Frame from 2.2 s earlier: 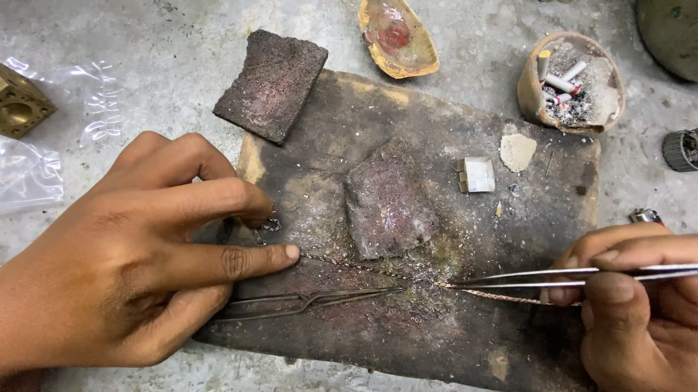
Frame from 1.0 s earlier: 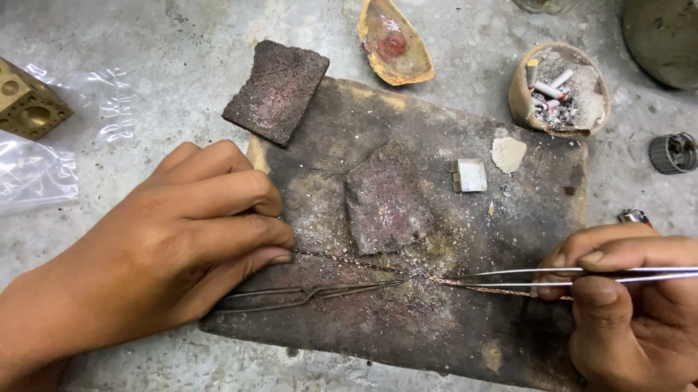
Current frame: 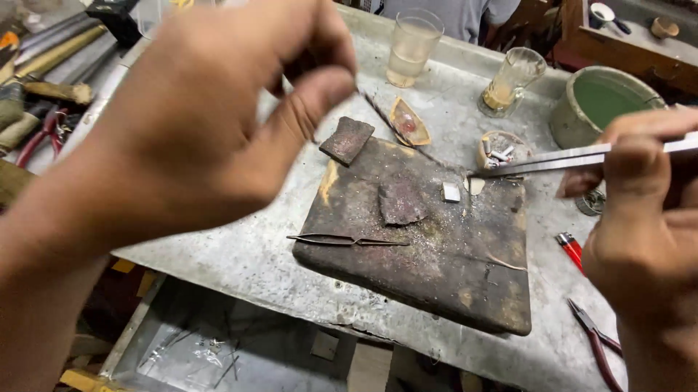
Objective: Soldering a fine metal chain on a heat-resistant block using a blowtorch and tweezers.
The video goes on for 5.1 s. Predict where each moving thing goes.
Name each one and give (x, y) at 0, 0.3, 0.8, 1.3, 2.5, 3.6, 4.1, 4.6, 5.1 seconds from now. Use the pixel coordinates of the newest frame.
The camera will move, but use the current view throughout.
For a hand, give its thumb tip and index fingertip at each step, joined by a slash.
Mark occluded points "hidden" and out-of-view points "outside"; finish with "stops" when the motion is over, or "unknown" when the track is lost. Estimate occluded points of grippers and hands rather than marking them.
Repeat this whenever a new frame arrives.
fine metal chain: (442, 164) (347, 65) (325, 196) (376, 228) (396, 214) stops
long silver tweezers: (600, 155) (513, 15) (425, 137) (638, 190) (560, 232) (521, 226) (510, 229) (504, 230) (502, 233)
left hand: (344, 97)/(342, 94) (294, 104)/(286, 114) (317, 164)/(313, 181) (521, 243)/(496, 247) (361, 194)/(357, 190) (351, 205)/(338, 205) (355, 201)/(348, 204) (352, 204)/(337, 205) (352, 205)/(356, 211)
right hand: (636, 137)/(607, 151) outside/(584, 27) (409, 136)/(405, 145) (641, 174)/(638, 185) (546, 235)/(549, 226) (514, 228)/(527, 224) (506, 227)/(516, 226) (505, 229)/(516, 229) (505, 233)/(514, 230)

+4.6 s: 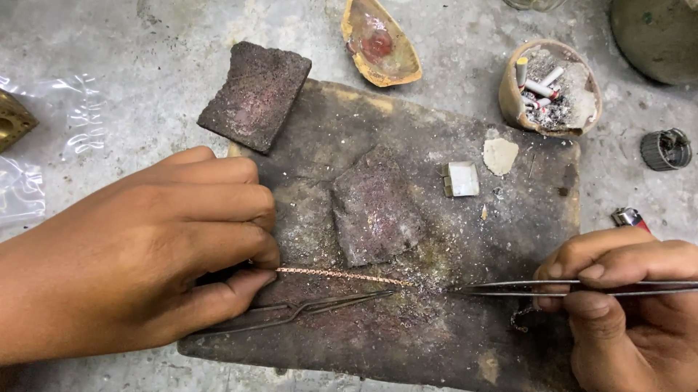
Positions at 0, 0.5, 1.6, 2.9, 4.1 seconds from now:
left hand: (275, 272)/(242, 278) (269, 291)/(285, 287) (273, 287)/(299, 282) (277, 293)/(285, 283) (272, 282)/(249, 294)

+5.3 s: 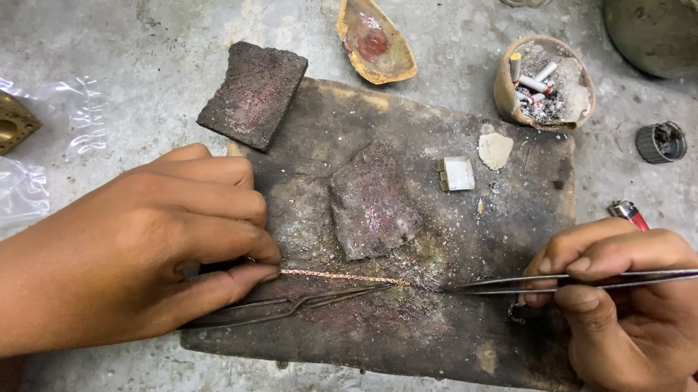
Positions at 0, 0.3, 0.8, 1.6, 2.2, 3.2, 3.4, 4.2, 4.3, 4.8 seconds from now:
long silver tweezers: (578, 282) (577, 286) (576, 276) (578, 277) (573, 265) (562, 277) (563, 279) (555, 245) (556, 244) (546, 239)
left hand: (272, 274)/(271, 276) (274, 283)/(269, 282) (275, 266)/(250, 270) (275, 271)/(272, 266) (268, 266)/(260, 266) (275, 256)/(252, 268) (273, 254)/(251, 270) (274, 256)/(250, 264) (272, 259)/(248, 266) (272, 268)/(247, 274)
right hand: (582, 286)/(591, 269) (582, 291)/(592, 274) (581, 282)/(594, 261) (582, 281)/(599, 265) (578, 266)/(591, 251) (583, 279)/(595, 270) (586, 282)/(595, 273) (560, 238)/(569, 226) (556, 233)/(566, 225) (550, 225)/(553, 222)

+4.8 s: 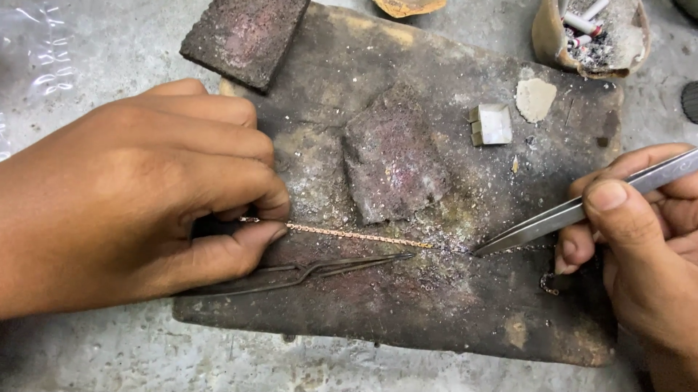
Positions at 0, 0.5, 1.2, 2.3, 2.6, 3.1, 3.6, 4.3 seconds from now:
long silver tweezers: (594, 203) (618, 227) (618, 242) stops
left hand: (280, 231)/(250, 238) (287, 239)/(265, 239) (286, 239)/(292, 244) (287, 237)/(298, 232) (288, 240)/(300, 231) (288, 238)/(299, 234) (287, 239)/(278, 232) (286, 233)/(266, 239)
right hand: (604, 185)/(603, 183) (660, 226)/(655, 200) (640, 250)/(659, 225) (645, 249)/(658, 227) (646, 249)/(657, 226) (648, 249)/(660, 229) (652, 244)/(660, 227) (652, 251)/(660, 230)

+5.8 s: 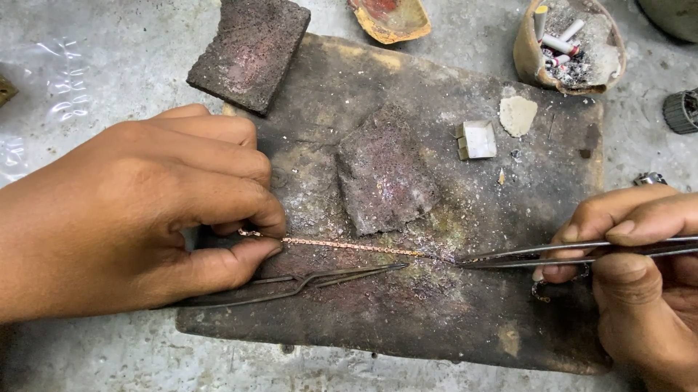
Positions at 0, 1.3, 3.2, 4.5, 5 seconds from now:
long silver tweezers: (594, 252) (595, 251) (590, 232) (594, 245) (595, 248)
left hand: (280, 246)/(265, 248) (280, 248)/(265, 250) (278, 250)/(289, 246) stops
right hand: (626, 256)/(635, 236) (627, 257)/(637, 236) (611, 222)/(617, 202) (623, 250)/(628, 225) (629, 253)/(635, 229)

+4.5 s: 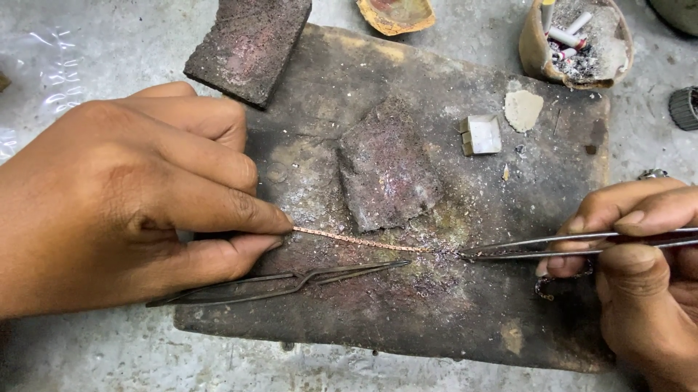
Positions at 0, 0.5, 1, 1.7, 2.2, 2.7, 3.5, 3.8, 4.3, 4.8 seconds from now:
long silver tweezers: (602, 243) (603, 246) (606, 244) (609, 231) (601, 245) (601, 235) (604, 247) (613, 244) outside hidden
left hand: (283, 247)/(290, 238) (283, 246)/(290, 238) (280, 245)/(287, 239) (283, 244)/(287, 238) (284, 234)/(278, 232) (280, 240)/(249, 251) (288, 240)/(277, 238) (294, 245)/(282, 227) unknown
right hand: (633, 248)/(638, 222) (639, 251)/(645, 226) (651, 247)/(651, 225) (659, 235)/(652, 211) (632, 251)/(644, 226) (630, 228)/(634, 214) (637, 250)/(643, 229) (645, 247)/(654, 226) outside unknown

